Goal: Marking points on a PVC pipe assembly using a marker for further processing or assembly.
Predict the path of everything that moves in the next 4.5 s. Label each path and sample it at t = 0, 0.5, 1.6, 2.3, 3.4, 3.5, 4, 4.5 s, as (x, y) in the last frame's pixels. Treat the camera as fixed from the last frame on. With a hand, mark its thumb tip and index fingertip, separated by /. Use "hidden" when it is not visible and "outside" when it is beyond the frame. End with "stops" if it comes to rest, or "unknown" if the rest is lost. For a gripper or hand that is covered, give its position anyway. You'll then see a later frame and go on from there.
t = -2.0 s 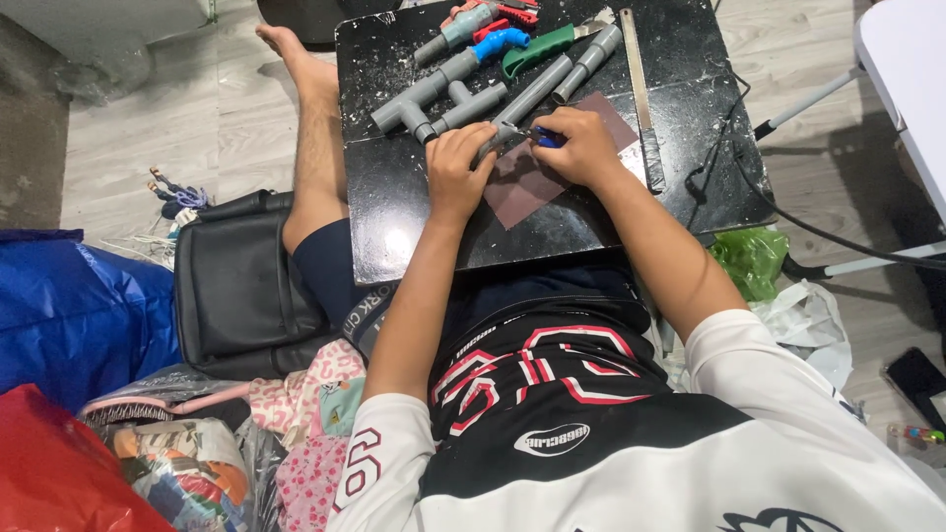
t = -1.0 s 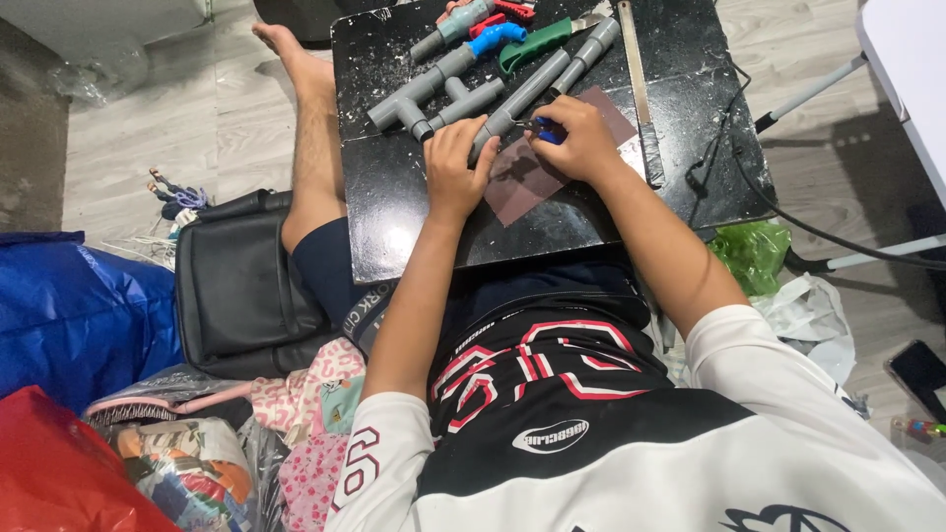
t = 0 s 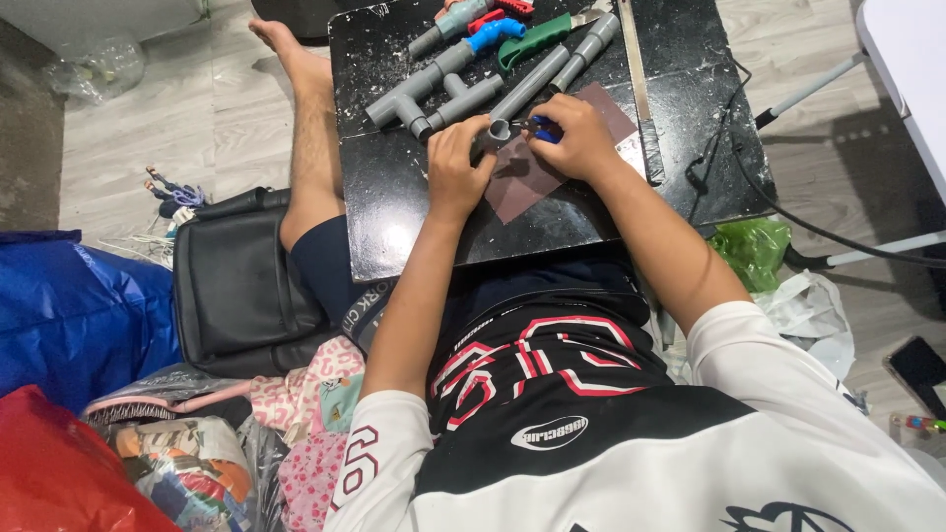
right hand: (527, 137)/(531, 120) (529, 138)/(530, 119) (532, 140)/(532, 120) (531, 141)/(532, 121) (519, 130)/(527, 97) (518, 131)/(526, 101) (519, 131)/(529, 112) (518, 132)/(532, 116)

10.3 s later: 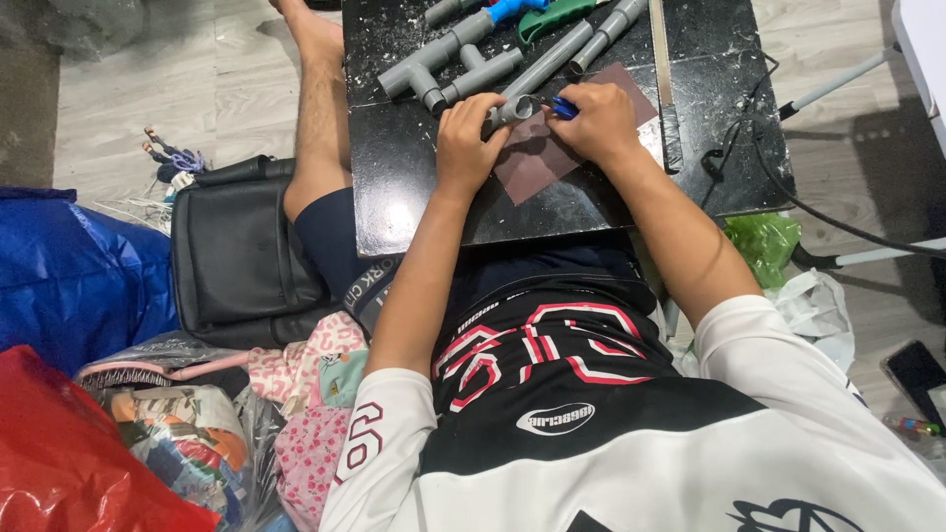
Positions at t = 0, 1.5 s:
right hand: (540, 108)/(566, 114) (545, 112)/(552, 97)

